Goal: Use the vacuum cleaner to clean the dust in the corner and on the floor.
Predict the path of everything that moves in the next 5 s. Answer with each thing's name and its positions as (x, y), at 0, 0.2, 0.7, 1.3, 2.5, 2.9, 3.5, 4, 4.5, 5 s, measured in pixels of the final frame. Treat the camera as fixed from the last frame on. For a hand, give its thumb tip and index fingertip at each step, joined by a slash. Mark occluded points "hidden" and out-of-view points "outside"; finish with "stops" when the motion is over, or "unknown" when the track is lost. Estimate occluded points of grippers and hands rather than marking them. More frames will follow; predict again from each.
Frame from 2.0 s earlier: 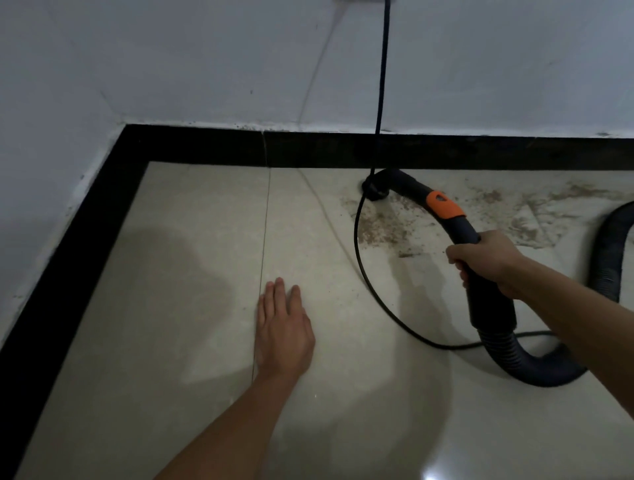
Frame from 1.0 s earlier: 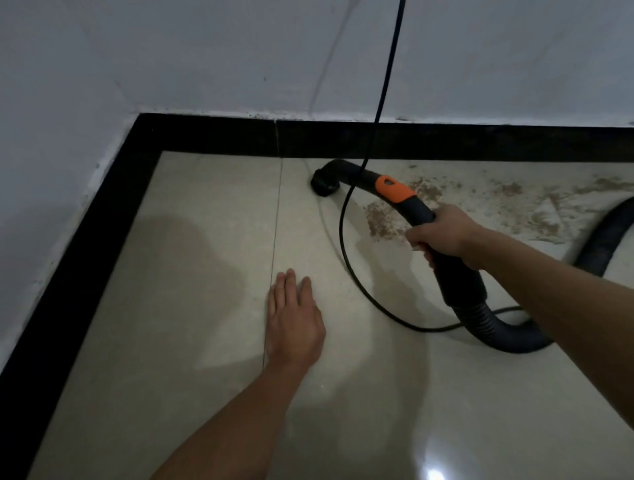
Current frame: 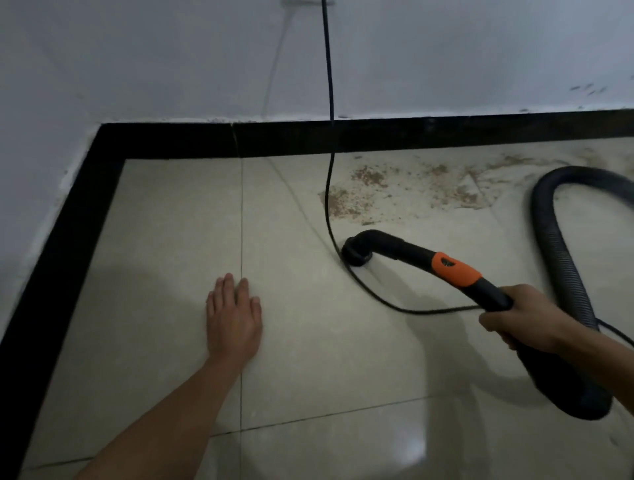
black vacuum hose wand with orange collar: (456, 270) (444, 283) (384, 282) (403, 276) (432, 242) (434, 209) (405, 173) (413, 203) (415, 243) (390, 209)
left hand: (252, 300)/(241, 289) (253, 301)/(240, 288) (221, 312)/(209, 300) (279, 286)/(265, 270) stops
right hand: (486, 325)/(494, 323) (469, 340)/(476, 337) (416, 330)/(420, 325) (424, 326)/(429, 319) (438, 292)/(444, 290) (431, 258)/(437, 255) (402, 218)/(409, 215) (425, 251)/(431, 251) (428, 294)/(434, 290) (395, 257)/(401, 253)

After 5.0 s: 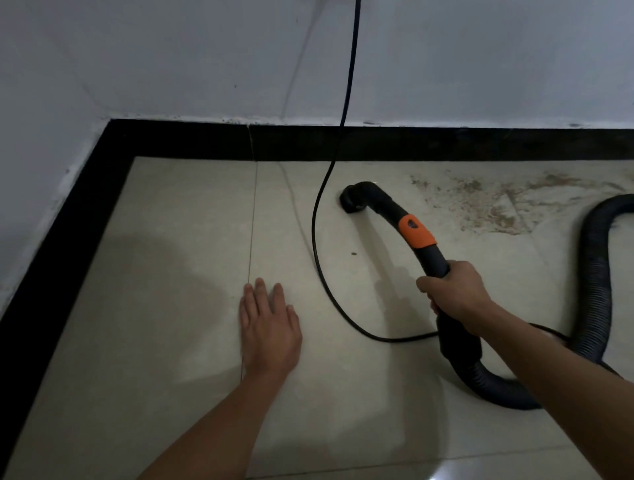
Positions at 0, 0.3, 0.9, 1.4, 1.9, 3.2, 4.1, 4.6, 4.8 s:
black vacuum hose wand with orange collar: (417, 233) (387, 229) (463, 314) (401, 345) (345, 321) (375, 272) (527, 318) (523, 294) (495, 276)
left hand: (285, 309)/(272, 290) (283, 310)/(271, 291) (269, 321)/(258, 303) (214, 344)/(209, 324) (211, 345)/(206, 324) (214, 349)/(208, 325) (353, 290)/(357, 273) (359, 237)/(346, 222) (359, 240)/(346, 226)
right hand: (420, 288)/(427, 284) (404, 281)/(412, 275) (489, 378)/(499, 376) (440, 403)/(447, 399) (381, 379)/(387, 372) (394, 327)/(401, 320) (518, 364)/(530, 377) (514, 339)/(524, 344) (491, 319)/(498, 322)

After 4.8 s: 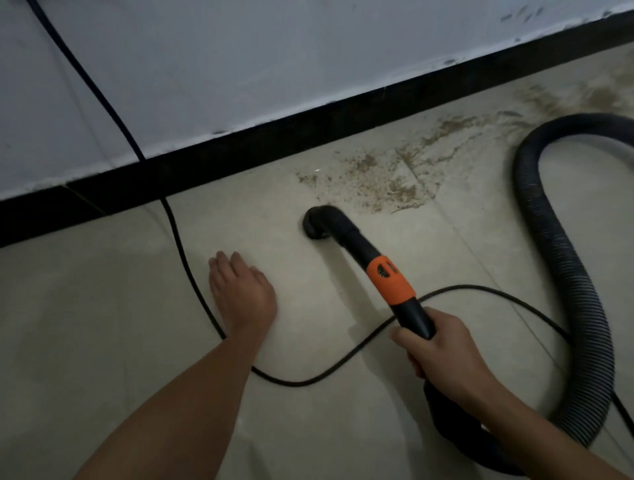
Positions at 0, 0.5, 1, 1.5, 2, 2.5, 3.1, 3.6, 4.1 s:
black vacuum hose wand with orange collar: (390, 280) (373, 208) (284, 208) (297, 204) (353, 186) (410, 158) (405, 178) (459, 221) (497, 281)
right hand: (395, 333)/(403, 334) (367, 253)/(376, 262) (293, 251)/(302, 254) (315, 244)/(326, 239) (369, 224)/(384, 220) (412, 204)/(423, 204) (411, 226)/(420, 225) (468, 276)/(478, 275) (506, 336)/(522, 331)

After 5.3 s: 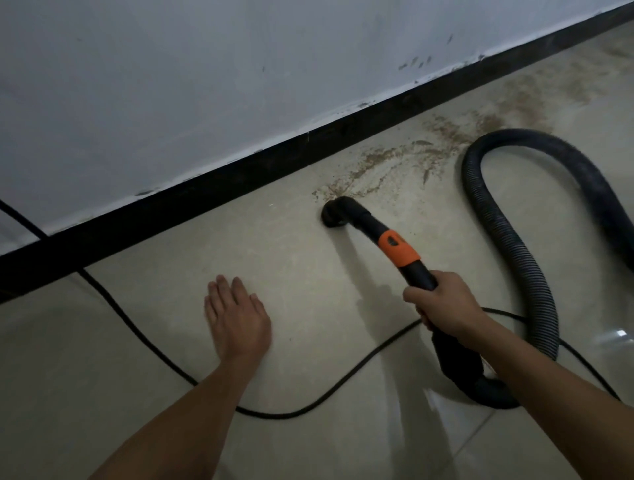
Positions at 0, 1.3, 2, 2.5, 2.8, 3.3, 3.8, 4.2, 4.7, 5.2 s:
black vacuum hose wand with orange collar: (398, 248) (355, 188) (403, 232) (494, 285) (498, 324) (404, 390) (465, 326) (456, 315) (372, 206) (383, 259)
left hand: (248, 301)/(232, 286) (249, 299)/(233, 287) (249, 299)/(233, 287) (249, 303)/(232, 287) (249, 306)/(235, 288) (220, 330)/(212, 312) (221, 323)/(210, 304) (247, 297)/(236, 281) (248, 301)/(239, 286) (248, 301)/(236, 289)
right hand: (406, 294)/(413, 294) (353, 230)/(360, 229) (414, 277)/(423, 277) (510, 343)/(520, 342) (525, 389)/(537, 386) (453, 457)/(456, 445) (478, 387)/(488, 387) (462, 373)/(471, 375) (368, 250)/(377, 250) (391, 310)/(402, 306)

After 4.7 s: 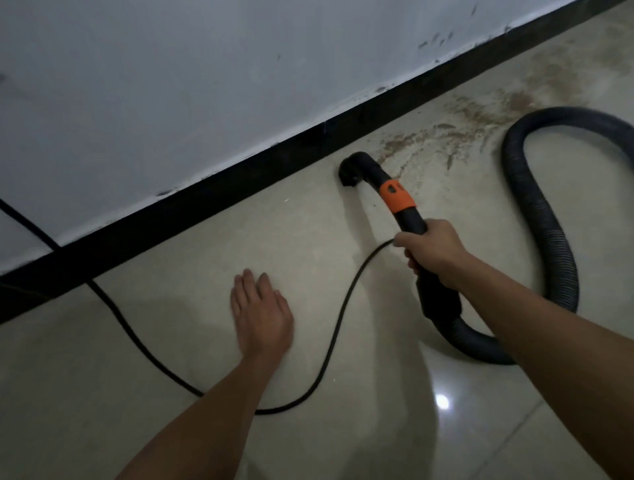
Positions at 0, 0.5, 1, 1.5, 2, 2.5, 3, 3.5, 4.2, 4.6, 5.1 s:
black vacuum hose wand with orange collar: (396, 196) (412, 252) (522, 290) (519, 246) (471, 213) (437, 181) (420, 169) (443, 187) (540, 229) (555, 211) (518, 182)
left hand: (271, 298)/(262, 283) (272, 298)/(259, 286) (341, 247)/(331, 228) (343, 214)/(329, 204) (346, 219)/(332, 206) (345, 213)/(331, 205) (344, 211)/(329, 204) (342, 216)/(331, 203) (376, 203)/(365, 188) (375, 211)/(363, 195) (375, 209)/(362, 197)
right hand: (393, 242)/(403, 242) (422, 305)/(434, 300) (520, 347)/(531, 348) (512, 298)/(522, 298) (468, 254)/(481, 254) (442, 217)/(452, 216) (427, 204)/(441, 200) (463, 225)/(473, 219) (551, 278)/(557, 271) (547, 258)/(558, 253) (510, 222)/(519, 220)

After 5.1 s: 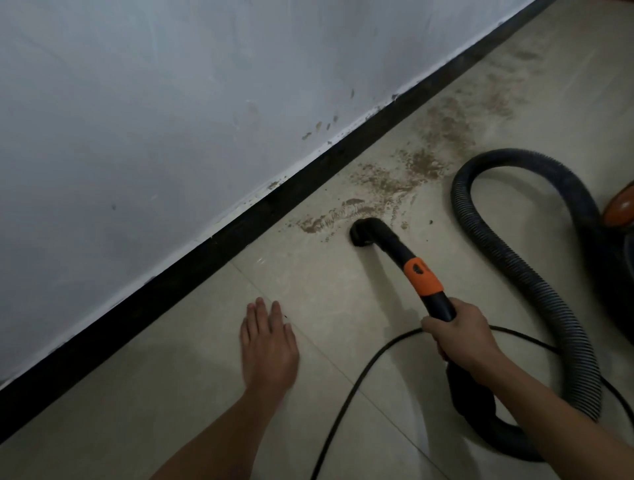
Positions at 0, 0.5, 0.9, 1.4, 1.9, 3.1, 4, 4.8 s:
black vacuum hose wand with orange collar: (423, 277) (379, 257) (355, 244) (365, 208) (364, 233) (507, 328) (423, 231) (360, 221)
left hand: (284, 325)/(272, 306) (284, 323)/(272, 305) (285, 321)/(273, 303) (284, 325)/(273, 308) (282, 325)/(271, 309) (307, 305)/(297, 290) stops
right hand: (423, 325)/(432, 321) (385, 301)/(393, 296) (358, 287)/(364, 283) (357, 260)/(364, 257) (366, 280)/(376, 276) (512, 385)/(522, 381) (421, 274)/(429, 271) (362, 261)/(368, 259)

